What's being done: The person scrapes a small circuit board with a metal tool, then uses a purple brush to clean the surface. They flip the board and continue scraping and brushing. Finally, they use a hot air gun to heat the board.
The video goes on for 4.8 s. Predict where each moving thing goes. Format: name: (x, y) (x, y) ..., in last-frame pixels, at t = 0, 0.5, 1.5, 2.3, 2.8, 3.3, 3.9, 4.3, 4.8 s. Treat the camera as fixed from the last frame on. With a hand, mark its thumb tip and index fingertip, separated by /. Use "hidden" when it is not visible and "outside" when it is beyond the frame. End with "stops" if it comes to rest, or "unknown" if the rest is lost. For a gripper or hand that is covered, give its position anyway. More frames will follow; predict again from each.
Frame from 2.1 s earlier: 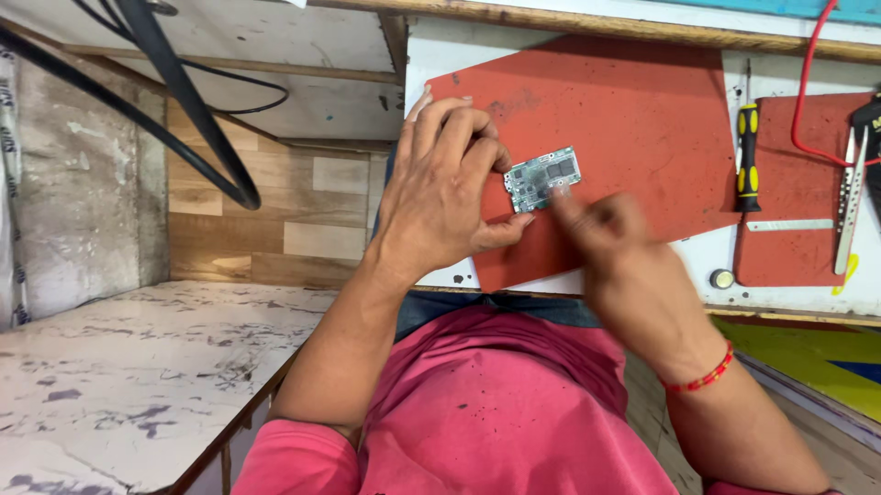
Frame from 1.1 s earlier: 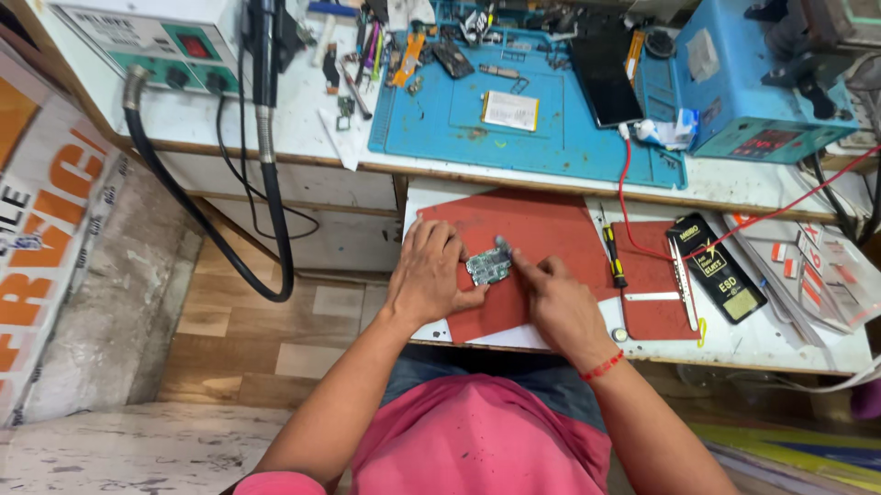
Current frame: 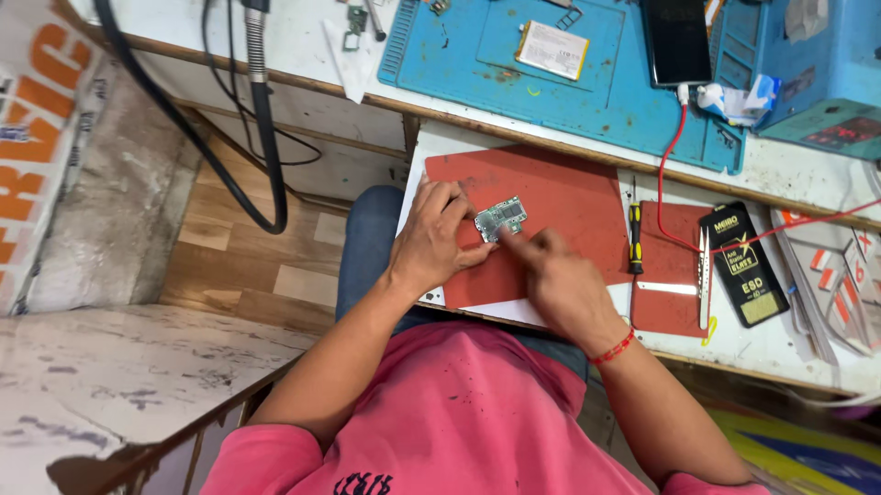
purple toothbrush: (498, 231) (505, 244) (495, 244) (513, 230) (521, 223) (526, 205) (490, 245) (522, 209) (523, 227)
right hand: (541, 269)/(508, 232) (532, 279)/(507, 238) (541, 288)/(502, 247) (542, 271)/(518, 231) (545, 272)/(523, 229) (549, 260)/(529, 214) (533, 281)/(503, 244) (543, 263)/(525, 219) (545, 271)/(526, 228)

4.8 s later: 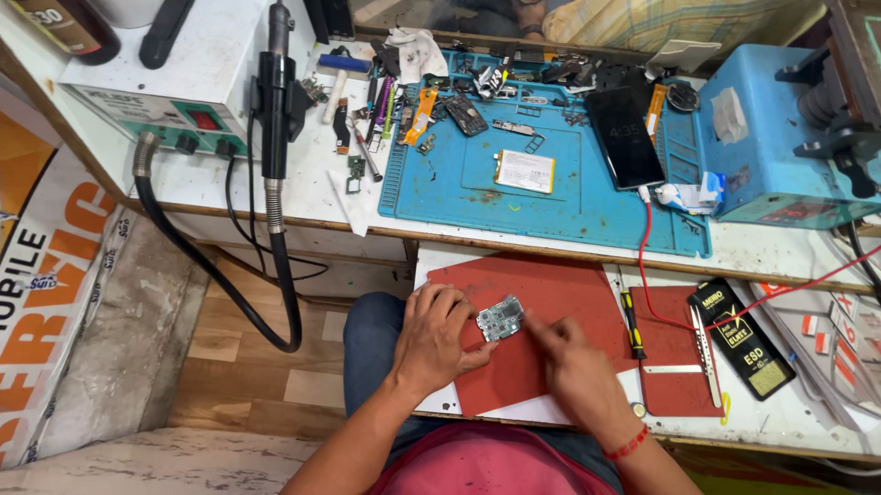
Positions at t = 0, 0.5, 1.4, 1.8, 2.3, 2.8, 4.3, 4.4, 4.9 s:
purple toothbrush: (524, 315) (517, 316) (504, 326) (499, 330) (520, 323) hidden (527, 300) (512, 325) (502, 324)
right hand: (551, 357)/(527, 316) (550, 356)/(522, 316) (548, 357)/(524, 313) (540, 367)/(506, 326) (547, 361)/(522, 313) (555, 367)/(519, 324) (559, 347)/(533, 306) (548, 368)/(515, 328) (543, 361)/(505, 321)

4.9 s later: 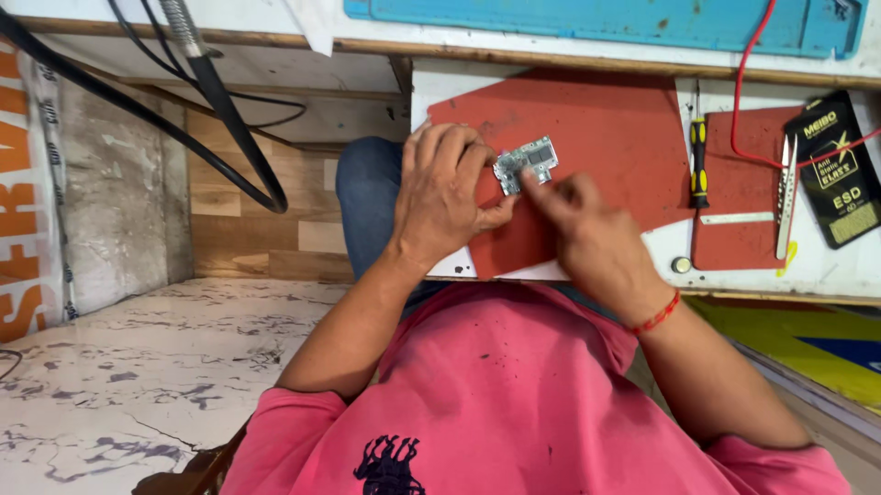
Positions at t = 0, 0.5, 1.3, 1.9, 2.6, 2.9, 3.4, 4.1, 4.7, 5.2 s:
purple toothbrush: (523, 172) (519, 178) (541, 168) (552, 142) (638, 142) (645, 134) (664, 156) stops
black hot air gun: outside outside outside outside outside outside (560, 181) (427, 219) (439, 220) (445, 226)
left hand: (509, 194)/(488, 153) (513, 190)/(491, 141) (511, 194)/(490, 155) (512, 197)/(489, 157) (241, 12)/outside outside (530, 262)/(497, 239) (451, 211)/(449, 182) (469, 204)/(457, 178) (470, 206)/(463, 179)
right hand: (573, 216)/(527, 167) (578, 205)/(541, 158) (572, 213)/(544, 167) (583, 207)/(557, 155) (614, 191)/(625, 141) (618, 182)/(638, 135) (583, 168)/(586, 133) (589, 191)/(604, 143) (578, 195)/(582, 150) (562, 176)/(554, 137)

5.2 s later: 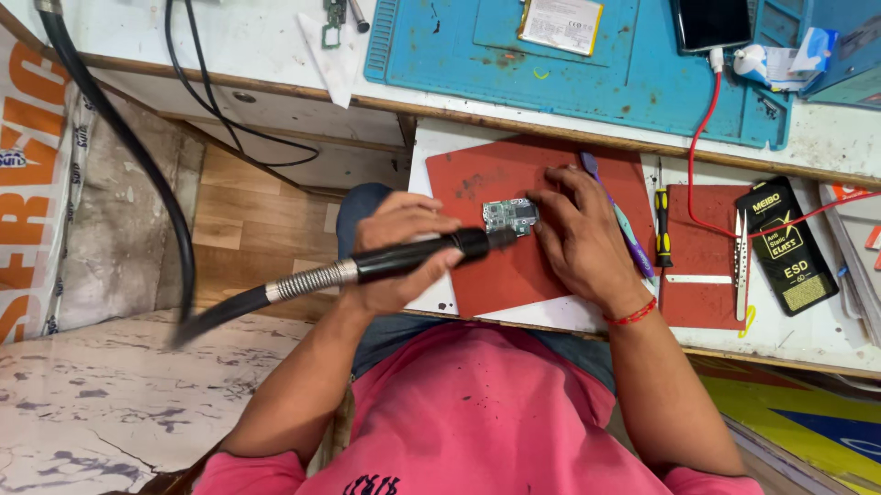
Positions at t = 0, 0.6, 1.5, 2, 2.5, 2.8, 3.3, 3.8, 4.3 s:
small green circuit board: (509, 216) (514, 212) (528, 204) (528, 204) (528, 204) (528, 204) (525, 205) stops
black hot air gun: (427, 254) (415, 220) (435, 231) (421, 223) (430, 229) (422, 236) (423, 235) (430, 246) (444, 260)
left hand: (453, 241)/(449, 217) (446, 228)/(440, 202) (460, 239)/(460, 216) (440, 226)/(440, 205) (451, 226)/(448, 207) (440, 226)/(442, 208) (448, 237)/(442, 216) (452, 238)/(448, 217) (461, 253)/(457, 230)
right hand: (539, 225)/(534, 189) (540, 225)/(537, 190) (556, 227)/(562, 182) (568, 445)/(555, 410) (578, 303)/(578, 271) (553, 218)/(547, 188) stops

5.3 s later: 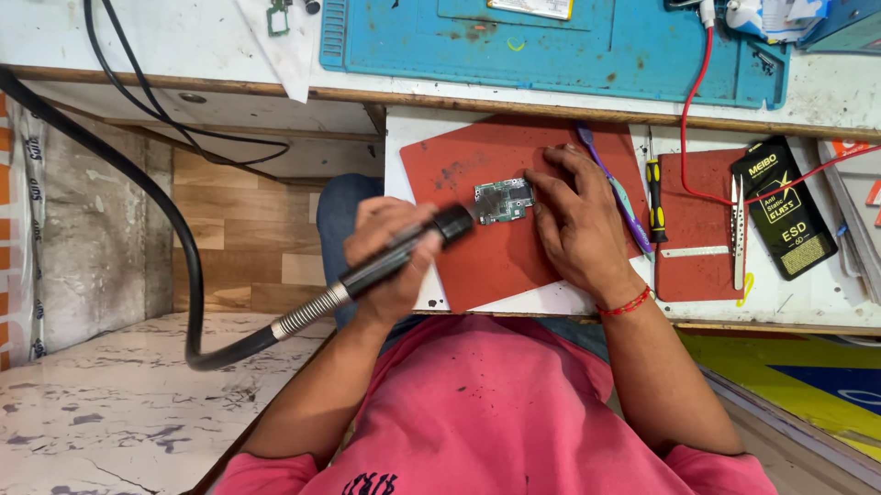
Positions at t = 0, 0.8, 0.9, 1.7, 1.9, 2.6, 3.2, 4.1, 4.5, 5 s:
black hot air gun: (412, 249) (401, 261) (395, 245) (421, 260) (406, 241) (407, 234) (415, 250) (428, 263) (413, 251) (417, 263)
left hand: (442, 244)/(431, 219) (418, 239)/(415, 224) (417, 237)/(413, 217) (436, 242)/(427, 217) (438, 236)/(427, 211) (438, 233)/(425, 207) (443, 245)/(432, 221) (446, 252)/(439, 226) (436, 241)/(427, 217) (435, 249)/(429, 227)

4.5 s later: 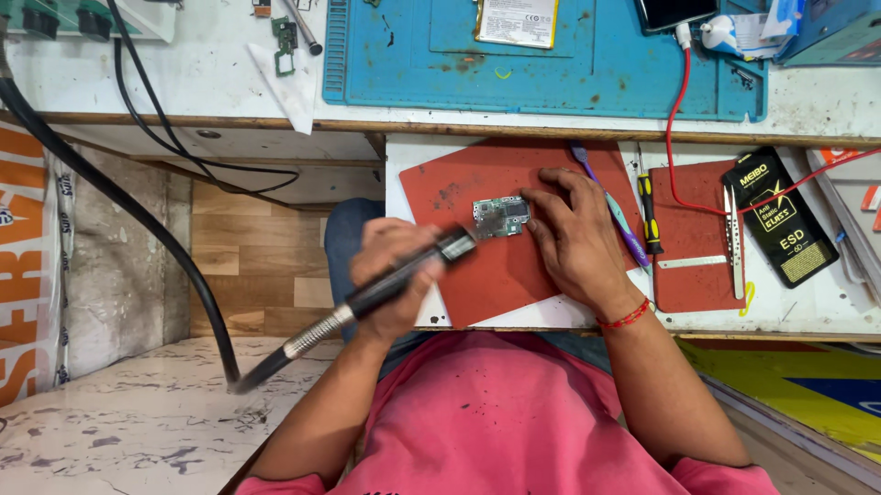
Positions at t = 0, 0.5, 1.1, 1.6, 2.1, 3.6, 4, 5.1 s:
black hot air gun: (416, 271) (420, 282) (407, 263) (408, 272) (406, 299) (401, 269) (424, 287) (397, 275)
left hand: (437, 260)/(428, 238) (437, 268)/(431, 247) (433, 262)/(427, 242) (432, 263)/(422, 244) (424, 281)/(416, 256) (431, 272)/(418, 247) (440, 274)/(429, 252) (424, 270)/(416, 251)

